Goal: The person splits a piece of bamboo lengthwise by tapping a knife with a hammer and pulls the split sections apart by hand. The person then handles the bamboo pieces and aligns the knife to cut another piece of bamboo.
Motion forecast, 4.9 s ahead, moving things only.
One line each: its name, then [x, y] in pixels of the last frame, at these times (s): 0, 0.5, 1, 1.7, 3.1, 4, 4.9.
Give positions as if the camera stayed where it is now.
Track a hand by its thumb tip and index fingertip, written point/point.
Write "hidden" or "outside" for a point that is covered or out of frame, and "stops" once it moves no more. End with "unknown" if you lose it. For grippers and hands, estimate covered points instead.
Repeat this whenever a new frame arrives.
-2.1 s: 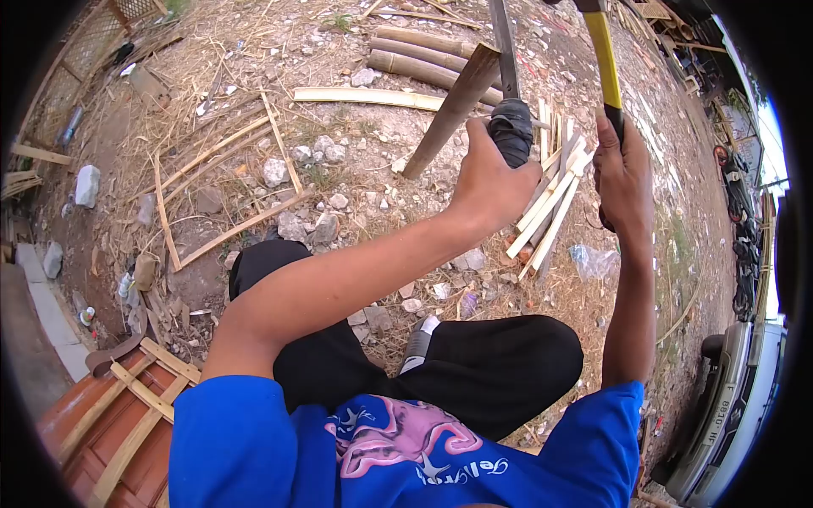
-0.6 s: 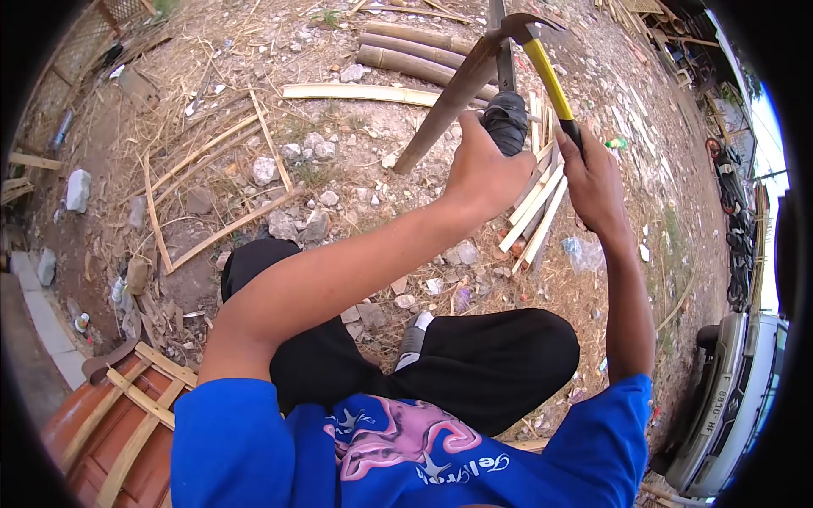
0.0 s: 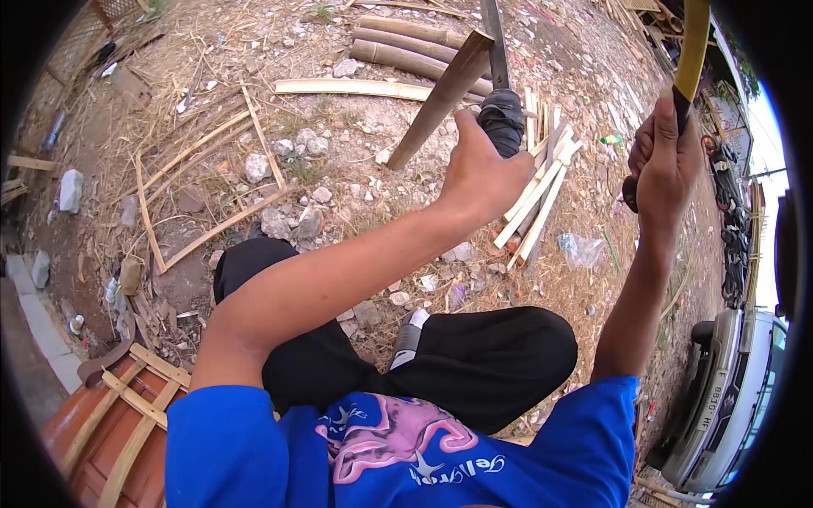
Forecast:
machete knife with black wrapped handle: [500, 79] [502, 85] [494, 82] [495, 91] [529, 98] [485, 99] [461, 107]
yellow-handled claw hammer: [687, 74] [559, 92] [618, 70] [578, 85] [489, 252] stops
bamboo slat: [440, 102] [440, 102] [440, 102] [440, 102] [497, 85] [467, 94] [444, 98]
left hand: [520, 161]/[476, 131] [522, 162]/[472, 130] [515, 167]/[463, 134] [515, 167]/[465, 138] [486, 103]/[477, 100] [480, 43]/[464, 34] [442, 41]/[429, 34]
right hand: [665, 99]/[643, 111] [558, 133]/[568, 142] [609, 98]/[597, 112] [572, 104]/[578, 127] [513, 146]/[508, 139] [483, 155]/[485, 140] [465, 161]/[463, 141]

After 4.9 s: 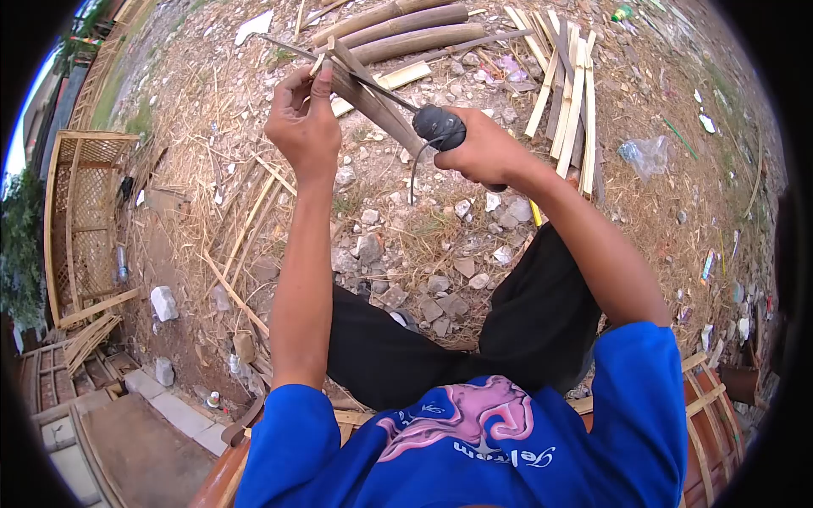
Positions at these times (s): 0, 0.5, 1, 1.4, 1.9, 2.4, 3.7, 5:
machete knife with black wrapped handle: [404, 105] [420, 109] [403, 114] [412, 119] [405, 123] [411, 125] [434, 166] [431, 169]
bamboo slat: [379, 110] [378, 111] [374, 111] [375, 112] [367, 117] [371, 120] [380, 128] [380, 134]
left hand: [326, 69]/[316, 67] [333, 80]/[322, 70] [336, 54]/[319, 62] [341, 51]/[322, 56] [326, 59]/[308, 58] [323, 62]/[321, 52] [353, 65]/[345, 60] [358, 76]/[342, 67]
right hand: [437, 159]/[430, 134] [449, 160]/[440, 135] [434, 158]/[431, 136] [442, 164]/[432, 142] [432, 163]/[428, 142] [436, 172]/[427, 153] [436, 190]/[439, 169] [430, 195]/[434, 176]

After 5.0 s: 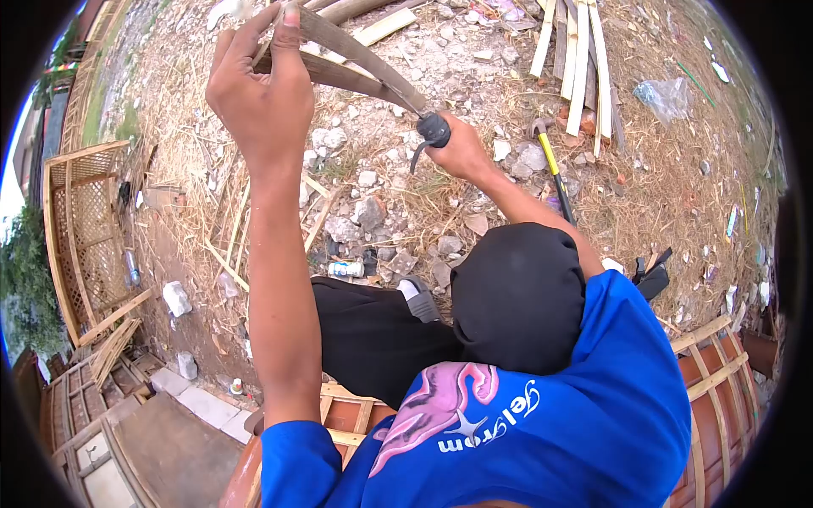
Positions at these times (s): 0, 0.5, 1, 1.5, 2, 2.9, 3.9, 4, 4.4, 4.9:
machete knife with black wrapped handle: [424, 118] [412, 121] [429, 133] [424, 130] [456, 119] [450, 135] [439, 137] [443, 141] [433, 109] [433, 109]
bamboo slat: [346, 79] [322, 93] [360, 99] [351, 106] [389, 77] [395, 87] [374, 98] [361, 87] [347, 94] [367, 129]
bamboo slat: [360, 56] [338, 70] [374, 77] [364, 78] [405, 55] [415, 65] [394, 71] [400, 49] [378, 74] [378, 93]
left hand: [296, 13]/[280, 10] [282, 32]/[255, 37] [357, 33]/[319, 38] [332, 34]/[293, 38] [385, 18]/[351, 3] [379, 27]/[397, 9] [339, 49]/[371, 17] [405, 49]/outside [369, 63]/[337, 38] [431, 142]/[373, 129]
right hand: [427, 147]/[429, 126] [421, 149]/[421, 122] [428, 167]/[430, 150] [427, 159]/[435, 140] [450, 152]/[459, 136] [450, 168]/[453, 149] [434, 165]/[442, 147] [436, 169]/[447, 146] [431, 117]/[445, 63] [367, 84]/[377, 98]

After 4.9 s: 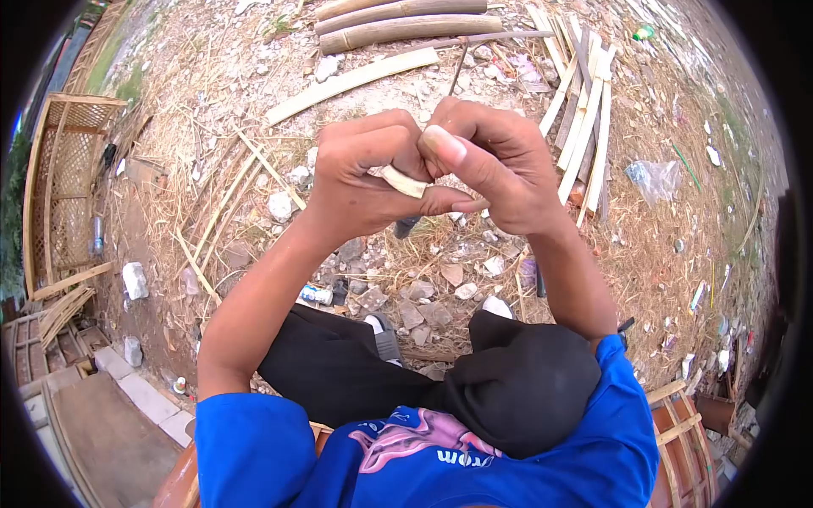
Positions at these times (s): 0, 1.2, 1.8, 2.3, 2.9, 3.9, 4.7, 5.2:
bamboo slat: [404, 182] [429, 164] [436, 159] [431, 167] [446, 130] [440, 147] [408, 117] [363, 109]
bamboo slat: [434, 155] [464, 151] [472, 156] [468, 162] [483, 131] [475, 150] [469, 140] [483, 116]
left hand: [462, 209]/[411, 183] [433, 246]/[438, 233] [446, 233]/[443, 224] [446, 253]/[432, 233] [470, 243]/[458, 219] [472, 263]/[441, 231] [430, 195]/[375, 194] [316, 147]/[298, 178]
right hand: [432, 146]/[428, 158] [444, 243]/[505, 243] [457, 249]/[464, 248] [451, 261]/[508, 260] [473, 222]/[512, 223] [487, 254]/[520, 246] [497, 237]/[527, 231] [565, 152]/[583, 180]

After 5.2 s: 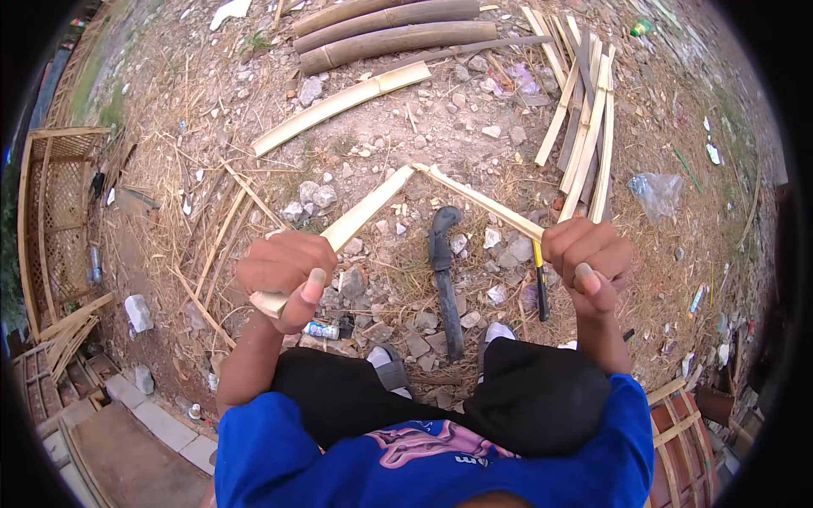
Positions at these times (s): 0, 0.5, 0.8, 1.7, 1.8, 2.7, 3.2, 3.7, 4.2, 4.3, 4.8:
bamboo slat: [360, 213] [178, 219] [139, 278] [305, 370] [308, 368] [350, 369] [454, 411] [513, 323] [559, 193] [548, 199] [548, 199]
bamboo slat: [495, 210] [647, 204] [708, 248] [707, 432] [699, 436] [651, 447] [581, 445] [629, 294] [625, 168] [616, 186] [618, 191]
left hand: [315, 277]/[300, 299] [65, 417]/[81, 416] [70, 379]/[82, 390] [282, 472]/[280, 472] [279, 467]/[278, 469] [430, 492]/[398, 504] outside [499, 490]/[525, 475] [401, 419]/[405, 409] [390, 421]/[394, 412] [443, 477]/[441, 465]

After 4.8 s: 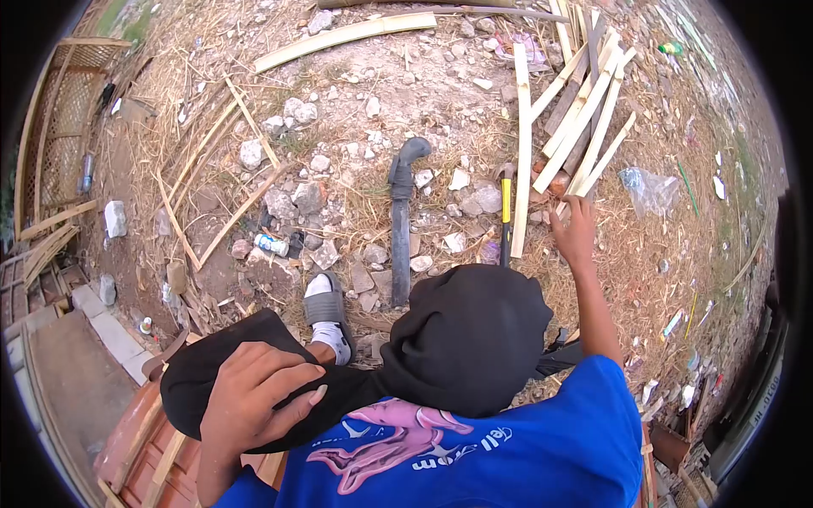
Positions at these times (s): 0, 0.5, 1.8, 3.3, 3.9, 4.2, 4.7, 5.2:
bamboo slat: [523, 147] [523, 147] [518, 119] hidden hidden hidden hidden hidden
thin dark bamboo strip: [508, 10] [508, 10] [508, 10] [508, 10] [466, 7] [479, 20] [577, 55] [567, 53]
left hand: [319, 396]/[316, 373] [370, 398]/[370, 383] [375, 329]/[389, 307] [356, 90]/[346, 74] stops
right hand: [549, 217]/[566, 196] [580, 210]/[614, 219] [519, 212]/[532, 199] [504, 110]/[503, 100] [459, 19]/[462, 9] [465, 19]/[463, 10] [540, 63]/[546, 48] [447, 79]/[447, 71]

